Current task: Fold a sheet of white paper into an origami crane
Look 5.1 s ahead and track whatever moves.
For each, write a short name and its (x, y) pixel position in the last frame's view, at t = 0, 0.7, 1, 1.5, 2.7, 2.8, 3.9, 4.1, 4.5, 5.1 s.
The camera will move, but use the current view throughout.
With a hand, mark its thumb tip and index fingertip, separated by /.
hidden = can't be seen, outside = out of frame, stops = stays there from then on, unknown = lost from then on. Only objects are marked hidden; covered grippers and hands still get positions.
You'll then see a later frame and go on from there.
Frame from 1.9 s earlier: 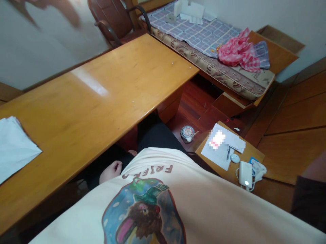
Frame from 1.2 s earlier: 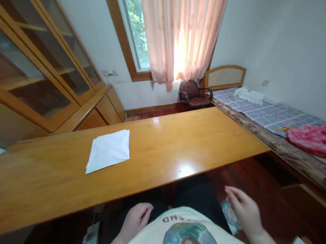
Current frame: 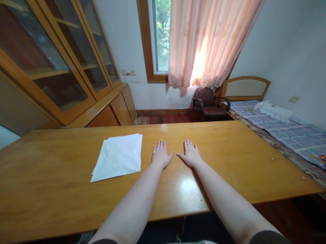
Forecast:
square white paper sheet: (120, 156) (120, 156) (120, 156) (120, 157) (174, 153) stops
left hand: (172, 152)/(164, 142) (170, 151)/(163, 141) (147, 142)/(144, 138) (139, 148)/(138, 149) (183, 163)/(173, 147) (183, 162)/(173, 147) (183, 158)/(179, 144) (177, 151)/(172, 140) (169, 150)/(162, 140) (162, 155)/(160, 144)
right hand: (178, 152)/(185, 141) (177, 152)/(184, 142) (186, 146)/(186, 144) (188, 144)/(187, 144) (182, 151)/(180, 144) (179, 154)/(177, 147) (181, 153)/(179, 145) (180, 153)/(180, 145) (188, 150)/(186, 143) (191, 149)/(191, 147)

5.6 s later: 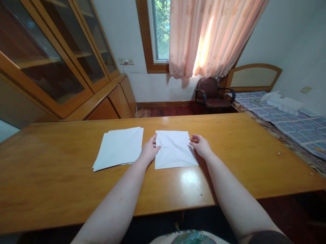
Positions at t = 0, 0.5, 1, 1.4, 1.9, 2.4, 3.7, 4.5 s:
square white paper sheet: (175, 148) (171, 144) (171, 144) (173, 142) (176, 141) (175, 147) (175, 141) (176, 142)
left hand: (160, 147)/(157, 135) (158, 141)/(158, 139) (159, 140)/(159, 138) (158, 140)/(158, 138) (158, 142)/(160, 138) (162, 152)/(164, 141) (162, 146)/(157, 149) (179, 158)/(181, 146)
right hand: (190, 143)/(191, 137) (192, 140)/(192, 139) (190, 139)/(191, 136) (189, 141)/(193, 139) (194, 141)/(192, 137) (192, 146)/(189, 142) (190, 145)/(193, 149) (191, 146)/(195, 145)

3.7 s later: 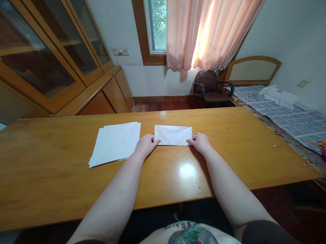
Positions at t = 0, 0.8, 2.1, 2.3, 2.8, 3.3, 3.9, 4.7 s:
left hand: (160, 140)/(154, 144) (177, 152)/(179, 141) (165, 137)/(165, 129) (162, 137)/(158, 129) (163, 137)/(155, 128) (168, 140)/(166, 131) (168, 142)/(172, 136) (169, 139)/(168, 134)
right hand: (188, 140)/(191, 144) (189, 140)/(193, 140) (179, 139)/(184, 130) (179, 139)/(184, 129) (182, 138)/(186, 130) (185, 138)/(189, 136) (184, 138)/(181, 135) (183, 137)/(185, 142)

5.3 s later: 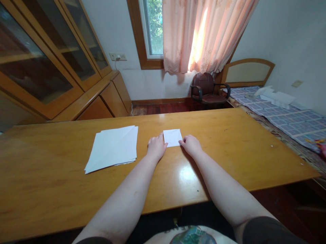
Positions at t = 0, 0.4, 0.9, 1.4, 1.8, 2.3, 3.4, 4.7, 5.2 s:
left hand: (167, 143)/(164, 134) (167, 144)/(170, 140) (172, 149)/(173, 144) (183, 149)/(181, 137) (173, 143)/(170, 133) (169, 141)/(166, 133) (169, 143)/(165, 135) (165, 142)/(157, 134) (164, 142)/(156, 128)
right hand: (180, 141)/(183, 144) (180, 141)/(184, 143) (177, 143)/(175, 135) (180, 141)/(182, 133) (180, 141)/(182, 132) (173, 151)/(172, 140) (181, 143)/(182, 138) (182, 143)/(186, 133) (185, 141)/(187, 132)

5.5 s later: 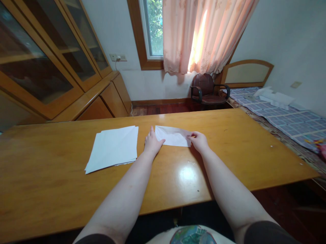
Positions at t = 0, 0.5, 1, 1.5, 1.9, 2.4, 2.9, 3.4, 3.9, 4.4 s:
square white paper sheet: (173, 137) (175, 130) (176, 136) (175, 134) (175, 134) stops
left hand: (163, 140)/(152, 127) (166, 141)/(170, 140) (173, 156)/(176, 141) (160, 142)/(165, 137) (161, 139)/(158, 133) (174, 148)/(175, 139) (175, 149)/(171, 138) (175, 149)/(169, 136) (175, 148)/(172, 138) (162, 143)/(152, 136)
right hand: (188, 137)/(188, 137) (205, 129)/(202, 126) (185, 148)/(183, 138) (188, 144)/(185, 139) (191, 138)/(194, 139) (191, 138)/(196, 138) (179, 144)/(180, 132) (187, 143)/(192, 135) (186, 141)/(193, 133) (185, 139)/(192, 132)

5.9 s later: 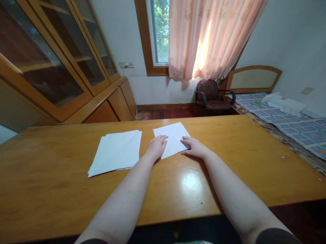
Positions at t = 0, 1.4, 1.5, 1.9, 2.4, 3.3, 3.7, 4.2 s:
left hand: (165, 142)/(168, 138) (164, 145)/(167, 147) (165, 144)/(166, 145) (162, 140)/(161, 133) (162, 142)/(158, 132) (177, 154)/(177, 144) (176, 153)/(173, 142) unknown
right hand: (182, 154)/(180, 141) (189, 143)/(189, 142) (189, 143)/(189, 142) (191, 139)/(194, 142) (192, 141)/(194, 143) (185, 142)/(185, 137) (176, 153)/(179, 142) (196, 147)/(195, 145)

